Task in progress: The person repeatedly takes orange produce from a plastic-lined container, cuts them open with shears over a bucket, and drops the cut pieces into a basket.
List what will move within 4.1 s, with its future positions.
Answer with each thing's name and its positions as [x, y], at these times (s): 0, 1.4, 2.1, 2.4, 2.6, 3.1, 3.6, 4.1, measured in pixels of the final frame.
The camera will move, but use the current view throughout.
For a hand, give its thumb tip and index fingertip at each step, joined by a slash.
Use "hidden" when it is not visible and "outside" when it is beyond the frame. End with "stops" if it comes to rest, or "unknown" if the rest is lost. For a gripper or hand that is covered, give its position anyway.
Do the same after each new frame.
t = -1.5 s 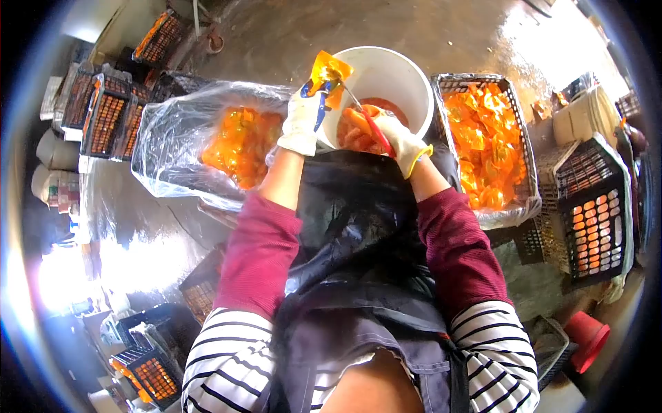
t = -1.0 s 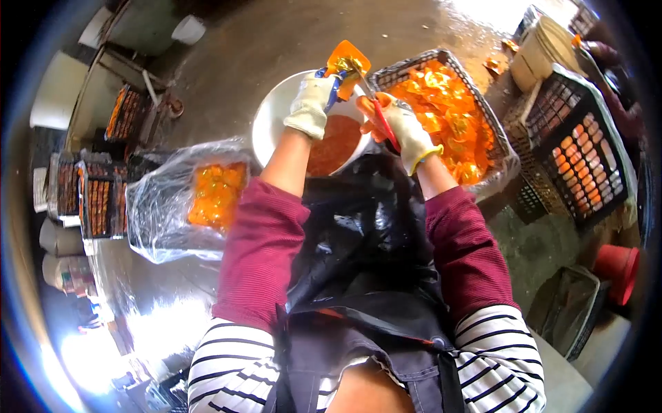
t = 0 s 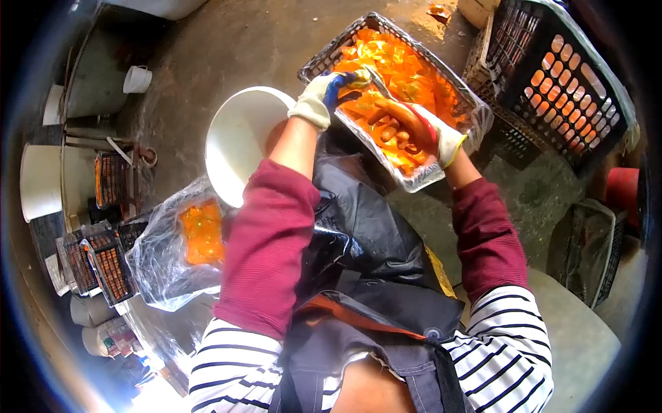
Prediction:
red-handled shears: [403, 106] [226, 161] [216, 165] [216, 164] [215, 162] [219, 161] [222, 166] [215, 168]
plastic-lined crate: [184, 246] [184, 246] [186, 252] [188, 249] [169, 269] [191, 253] [186, 258] [186, 258]
left hand: [355, 78]/[362, 76] [193, 244]/[191, 243] [142, 257]/[123, 262] [135, 258]/[131, 262] [133, 270]/[124, 269] [131, 269]/[123, 270] [163, 268]/[151, 267] [221, 221]/[219, 225]
right hand: [384, 103]/[374, 122] [211, 159]/[214, 157] [205, 160]/[209, 167] [204, 158]/[208, 164] [204, 156]/[206, 163] [204, 161]/[212, 155] [205, 166]/[215, 161] [211, 177]/[217, 172]

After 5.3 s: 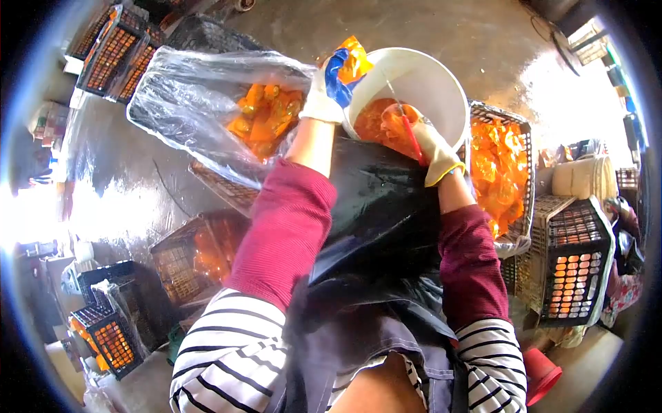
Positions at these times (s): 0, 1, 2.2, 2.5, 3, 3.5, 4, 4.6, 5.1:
red-handled shears: [404, 120] [414, 117] [421, 111] [416, 108] [418, 111] [420, 114] [420, 115] [437, 111] [458, 124]
orange produce packet: [353, 60] [391, 67] [407, 76] [397, 76] [401, 79] [405, 79] [408, 82] [427, 72] hidden
left hand: [343, 49]/[353, 46] [394, 82]/[388, 66] [397, 90]/[398, 83] [394, 83]/[386, 82] [395, 80]/[391, 76] [388, 75]/[386, 72] [395, 90]/[389, 77] [349, 86]/[354, 74] [285, 118]/[270, 106]
right hand: [389, 119]/[386, 115] [403, 115]/[406, 112] [411, 111]/[413, 107] [406, 114]/[407, 113] [406, 112]/[404, 113] [407, 110]/[403, 109] [411, 121]/[416, 114] [431, 111]/[432, 102] [479, 97]/[451, 85]

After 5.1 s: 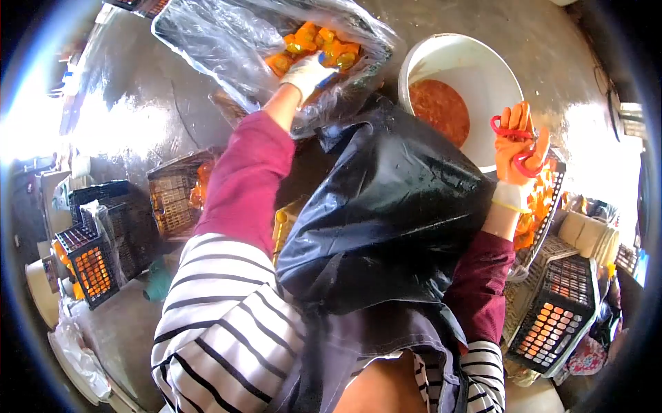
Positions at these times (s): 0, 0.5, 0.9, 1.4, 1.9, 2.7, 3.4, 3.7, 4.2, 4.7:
red-handled shears: [519, 147] [517, 136] [476, 124] [475, 133] [484, 127] [488, 118] [477, 119] [481, 120] [480, 120] [508, 125]
orange produce packet: hidden [325, 66] [443, 39] [458, 77] [473, 69] [475, 71] [472, 74] [475, 71] [474, 74] [516, 77]
left hand: [335, 69]/[320, 50] [322, 52]/[324, 54] [427, 23]/[443, 19] [450, 51]/[464, 53] [468, 63]/[469, 48] [465, 69]/[464, 54] [456, 67]/[456, 57] [472, 67]/[472, 61] [460, 70]/[457, 53] [442, 60]/[439, 45]
right hand: [549, 132]/[526, 106] [532, 123]/[512, 105] [469, 114]/[464, 106] [470, 126]/[466, 118] [472, 119]/[471, 110] [477, 114]/[467, 107] [467, 120]/[473, 113] [471, 118]/[467, 112] [471, 117]/[471, 109] [494, 123]/[496, 118]

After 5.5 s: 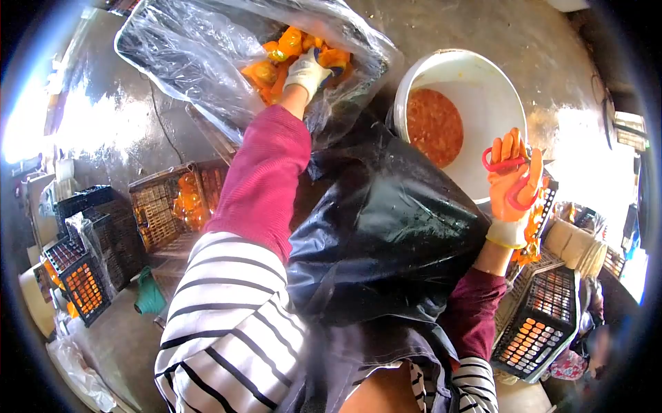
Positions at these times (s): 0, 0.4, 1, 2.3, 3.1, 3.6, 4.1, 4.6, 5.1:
red-handled shears: [514, 170] [505, 173] [468, 175] [477, 155] [480, 166] [486, 160] [533, 200] [527, 182] [490, 177]
orange produce packet: hidden [324, 63] [445, 101] [484, 108] [480, 109] [495, 112] hidden hidden hidden
left hand: [334, 70]/[315, 47] [303, 43]/[320, 49] [457, 76]/[439, 60] [466, 101]/[462, 87] [476, 105]/[472, 87] [477, 110]/[477, 93] [327, 58]/[322, 54] [354, 67]/[346, 55] [356, 33]/[357, 33]
right hand: [541, 154]/[520, 135] [522, 151]/[501, 131] [453, 174]/[452, 156] [467, 153]/[469, 150] [475, 166]/[471, 151] [482, 161]/[488, 157] [556, 208]/[547, 191] [553, 176]/[540, 153] [505, 158]/[494, 140]

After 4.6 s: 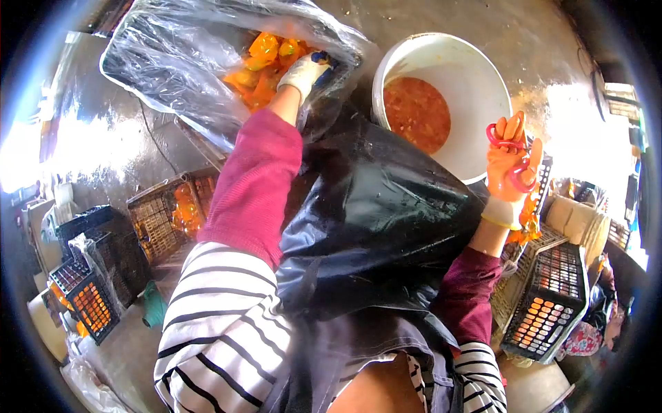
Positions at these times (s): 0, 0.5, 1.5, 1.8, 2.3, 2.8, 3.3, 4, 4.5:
red-handled shears: [514, 155] [475, 154] [462, 137] [458, 130] [461, 133] [470, 145] [492, 154] [499, 152] [495, 149]
orange produce packet: hidden [331, 38] [463, 85] [461, 87] [472, 98] [469, 97] [522, 109] hidden hidden
left hand: [331, 64]/[322, 52] [320, 28]/[324, 28] [448, 90]/[447, 71] [448, 96]/[446, 74] [461, 88]/[461, 81] [464, 95]/[456, 98] [411, 84]/[415, 71] [282, 90]/[280, 75] [259, 60]/[272, 56]
right hand: [540, 145]/[524, 123] [488, 133]/[475, 117] [449, 130]/[449, 123] [445, 127]/[449, 119] [448, 132]/[441, 128] [463, 139]/[459, 130] [493, 145]/[489, 132] [527, 132]/[504, 110] [514, 136]/[490, 118]

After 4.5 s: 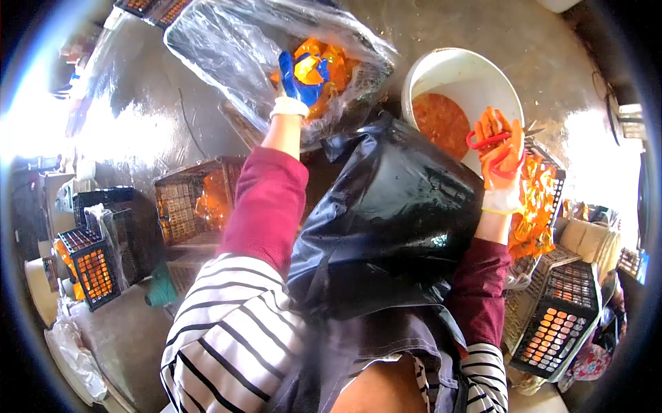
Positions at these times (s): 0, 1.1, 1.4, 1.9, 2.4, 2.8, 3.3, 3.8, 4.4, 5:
red-handled shears: [505, 140] [467, 128] [472, 131] [469, 130] [470, 132] [471, 131] [474, 133] [472, 132] [520, 158] [507, 137]
orange produce packet: [309, 68] [454, 88] [461, 88] [457, 94] [462, 95] [466, 87] [463, 91] [464, 89] hidden hidden
left hand: [307, 57]/[318, 56] [448, 56]/[453, 68] [462, 90]/[461, 77] [452, 87]/[453, 86] [450, 81]/[450, 77] [464, 77]/[464, 75] [464, 100]/[456, 93] [463, 99]/[461, 78] [328, 70]/[324, 73] [339, 85]/[327, 76]
right hand: [520, 127]/[499, 114] [458, 128]/[459, 122] [463, 125]/[465, 123] [458, 125]/[456, 122] [460, 131]/[463, 125] [463, 125]/[456, 123] [469, 130]/[471, 128] [475, 135]/[478, 126] [546, 149]/[525, 125] [520, 119]/[499, 109]

